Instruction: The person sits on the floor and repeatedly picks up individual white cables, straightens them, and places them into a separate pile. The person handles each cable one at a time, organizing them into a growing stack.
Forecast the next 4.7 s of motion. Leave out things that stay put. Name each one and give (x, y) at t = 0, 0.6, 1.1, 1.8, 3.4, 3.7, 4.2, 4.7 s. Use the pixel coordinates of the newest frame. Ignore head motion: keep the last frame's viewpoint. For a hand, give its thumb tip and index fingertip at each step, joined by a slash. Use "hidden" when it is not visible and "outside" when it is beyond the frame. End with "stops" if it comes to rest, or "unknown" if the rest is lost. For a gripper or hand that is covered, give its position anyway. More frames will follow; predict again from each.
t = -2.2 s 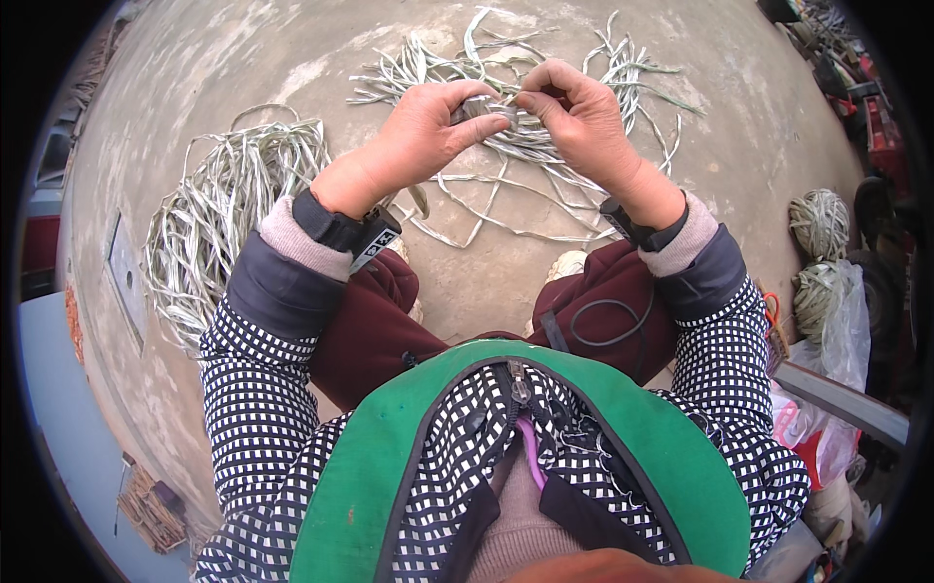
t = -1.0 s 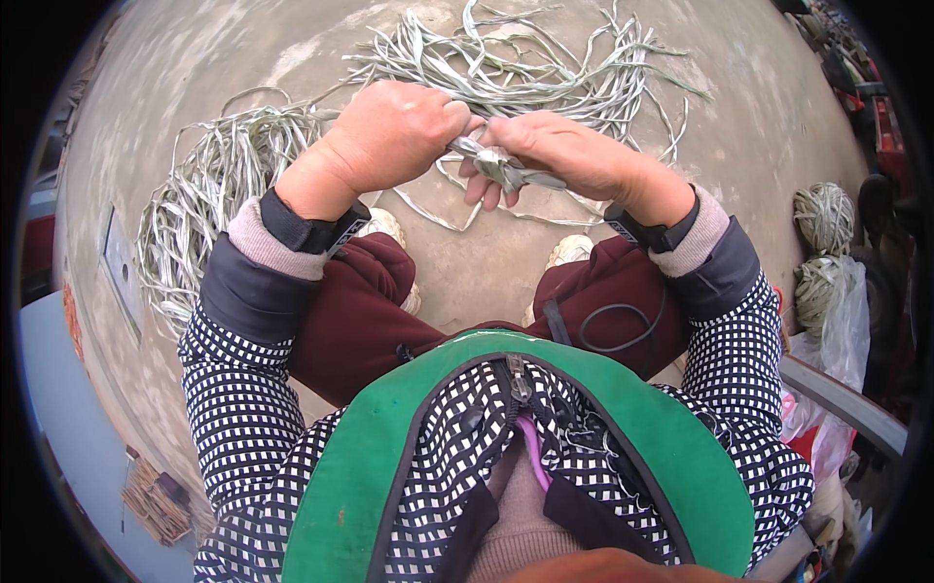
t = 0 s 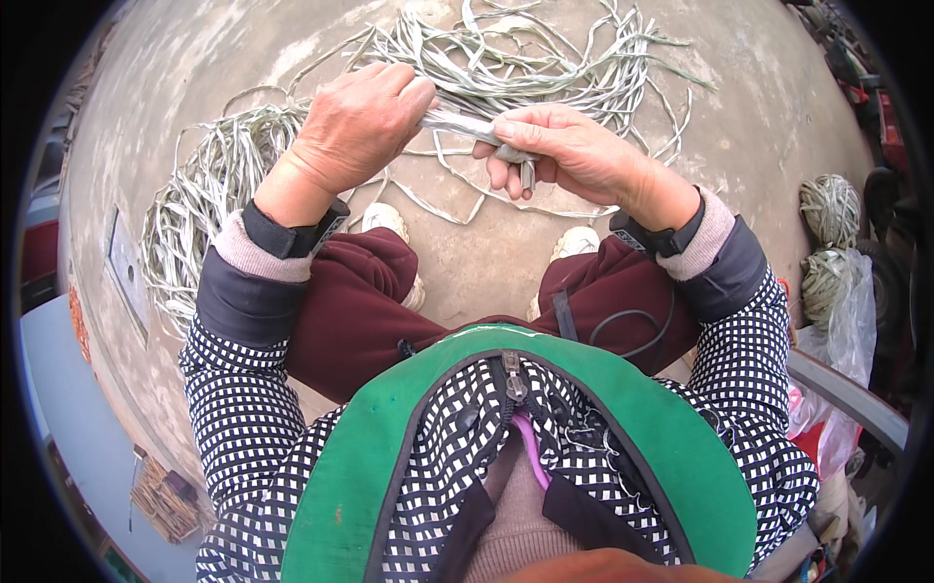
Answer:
knotted pale plastic strips: (496, 141) (503, 126) (493, 161) (499, 155) (519, 174) (534, 124) (484, 137) (492, 219)
left hand: (433, 108)/(411, 104) (469, 100)/(454, 129) (482, 100)/(448, 152) (457, 74)/(442, 132) (444, 166)/(399, 215) (446, 129)/(449, 157) (460, 59)/(493, 122) (454, 176)/(423, 243)
right hand: (504, 123)/(480, 154) (507, 145)/(500, 127) (517, 165)/(502, 154) (513, 129)/(501, 182) (533, 190)/(543, 181) (556, 107)/(531, 155) (507, 156)/(485, 160) (526, 224)/(536, 223)

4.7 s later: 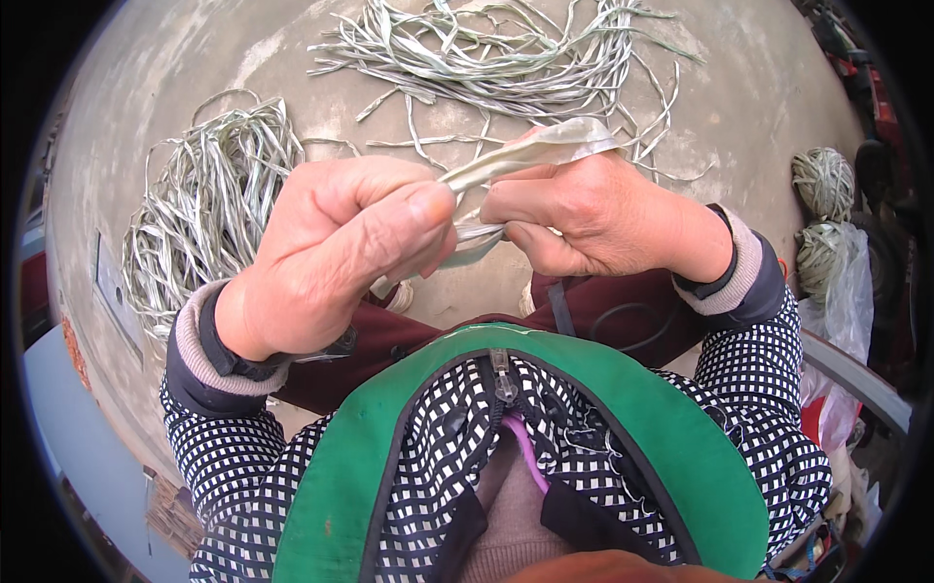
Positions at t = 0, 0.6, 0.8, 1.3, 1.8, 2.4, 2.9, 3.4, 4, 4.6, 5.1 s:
knotted pale plastic strips: (482, 230) (470, 161) (473, 141) (481, 146) (482, 163) (489, 143) (479, 119) (467, 119) (470, 102) (477, 121) (476, 116)
left hand: (429, 191)/(399, 272) (358, 37)/(374, 99) (415, 67)/(447, 80) (455, 136)/(457, 117) (465, 144)/(457, 125) (497, 158)/(481, 141) (467, 121)/(462, 105) (491, 127)/(484, 126) (496, 123)/(490, 122) (479, 145)/(490, 117) (480, 146)/(483, 121)
right hand: (521, 228)/(531, 225) (503, 165)/(474, 151) (507, 170)/(484, 135) (514, 166)/(503, 140) (499, 175)/(488, 161) (507, 158)/(490, 132) (493, 134)/(483, 125) (493, 140)/(491, 128) (491, 123)/(496, 101) (499, 121)/(502, 96) (495, 119)/(498, 103)

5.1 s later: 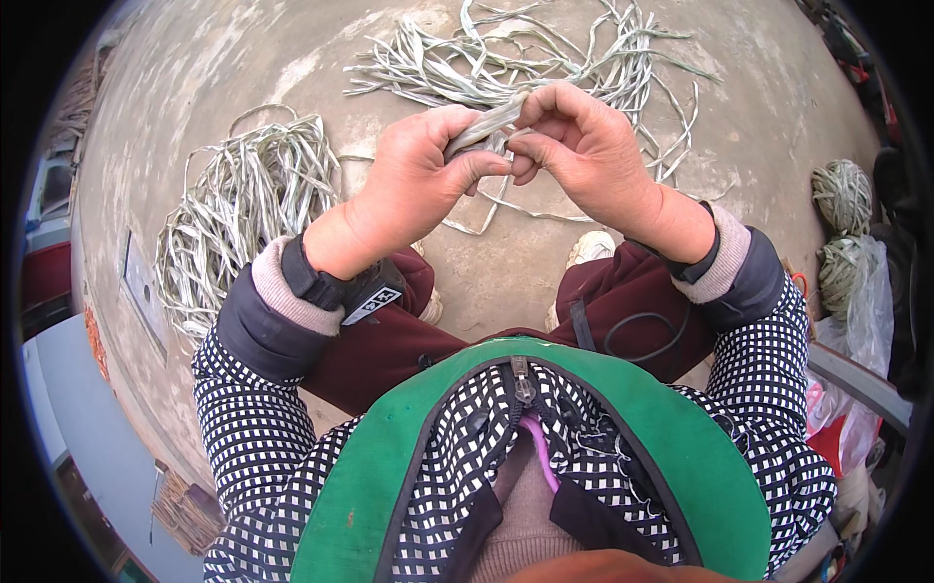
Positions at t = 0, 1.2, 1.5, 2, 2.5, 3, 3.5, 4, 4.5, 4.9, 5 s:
knotted pale plastic strips: (499, 138) (508, 132) (503, 151) (492, 139) (498, 154) (481, 142) (502, 139) (501, 198) (507, 180) (496, 177) (484, 164)
left hand: (502, 165)/(506, 143) (491, 153)/(479, 137) (485, 157)/(490, 150) (460, 149)/(470, 144) (488, 155)/(503, 152) (481, 117)/(479, 111) (486, 149)/(466, 160) (488, 179)/(464, 234) (453, 145)/(456, 201) (469, 123)/(505, 130) (451, 108)/(487, 158)
right hand: (515, 141)/(518, 126) (511, 148)/(510, 129) (517, 148)/(507, 129) (529, 126)/(525, 111) (504, 161)/(495, 162) (496, 144)/(484, 142) (516, 138)/(512, 169) (515, 221)/(518, 206) (511, 206)/(506, 191) (510, 196)/(502, 173) (503, 196)/(504, 179)

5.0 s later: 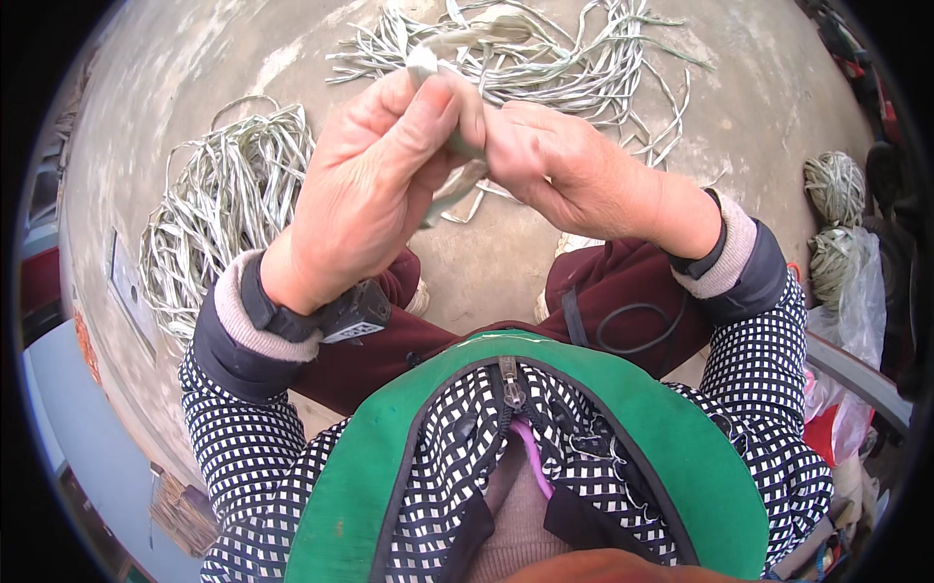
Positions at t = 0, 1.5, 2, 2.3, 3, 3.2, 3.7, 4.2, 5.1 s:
knotted pale plastic strips: (470, 152) (486, 160) (481, 153) (478, 158) (490, 179) (495, 178) (494, 157) (487, 146) (481, 102)
left hand: (432, 90)/(472, 146) (445, 137)/(436, 124) (482, 168)/(484, 143) (467, 170)/(472, 175) (492, 207)/(499, 149) (491, 196)/(502, 148) (486, 167)/(492, 139) (463, 152)/(475, 140) (468, 130)/(467, 120)
right hand: (491, 185)/(491, 167) (501, 175)/(520, 162) (499, 162)/(501, 173) (503, 165)/(499, 169) (501, 182)/(500, 184) (497, 172)/(494, 175) (498, 165)/(497, 167) (499, 154)/(493, 149) (488, 117)/(490, 103)

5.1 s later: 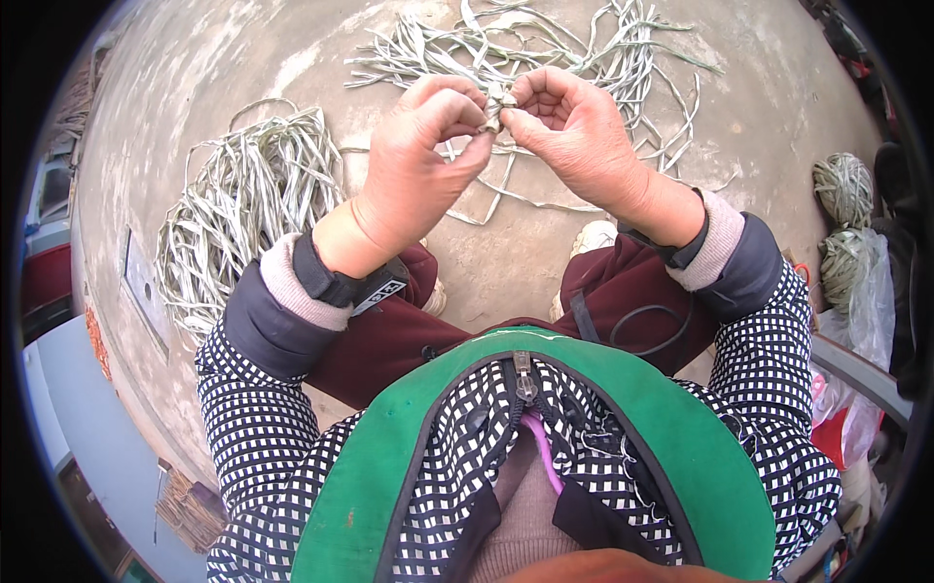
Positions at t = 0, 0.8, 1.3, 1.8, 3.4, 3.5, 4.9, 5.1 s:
knotted pale plastic strips: (496, 106) (482, 83) (471, 99) (478, 97) (520, 138) (525, 142) (429, 272) (415, 307)
left hand: (484, 133)/(483, 123) (475, 87)/(465, 76) (467, 108)/(458, 76) (493, 122)/(480, 85) (476, 158)/(485, 144) (476, 162)/(483, 149) (454, 213)/(474, 249) (439, 232)/(444, 279)
right hand: (503, 120)/(505, 107) (486, 87)/(480, 79) (475, 128)/(481, 91) (494, 100)/(495, 96) (551, 88)/(541, 106) (543, 97)/(531, 111) (499, 236)/(471, 223) (491, 245)/(485, 246)

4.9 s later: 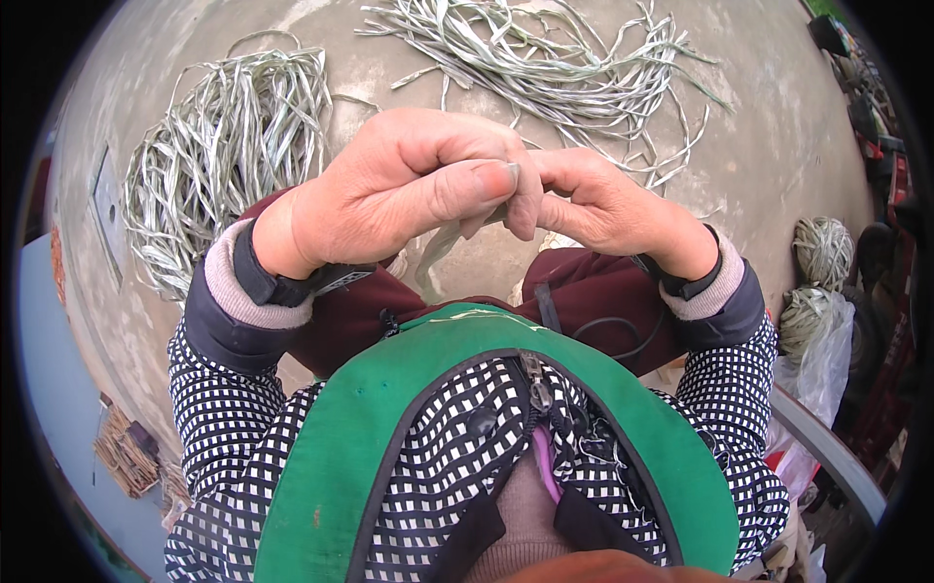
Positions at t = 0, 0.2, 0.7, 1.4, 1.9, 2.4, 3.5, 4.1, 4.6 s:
knotted pale plastic strips: (445, 240) (423, 277) (506, 234) (506, 190) (498, 147) (531, 80) (540, 193) (512, 143) (491, 151)
left hand: (511, 184)/(509, 227) (495, 201)/(474, 253) (479, 228)/(415, 263) (473, 127)/(451, 196) (460, 111)/(429, 146) (490, 161)/(488, 73) (505, 223)/(450, 238) (460, 129)/(432, 161) (485, 165)/(504, 128)
right hand: (522, 218)/(492, 198) (511, 226)/(499, 225) (532, 233)/(533, 224) (560, 125)/(487, 198) (521, 147)/(516, 141) (552, 103)/(520, 113) (561, 195)/(557, 181) (514, 171)/(509, 161) (504, 171)/(509, 184)

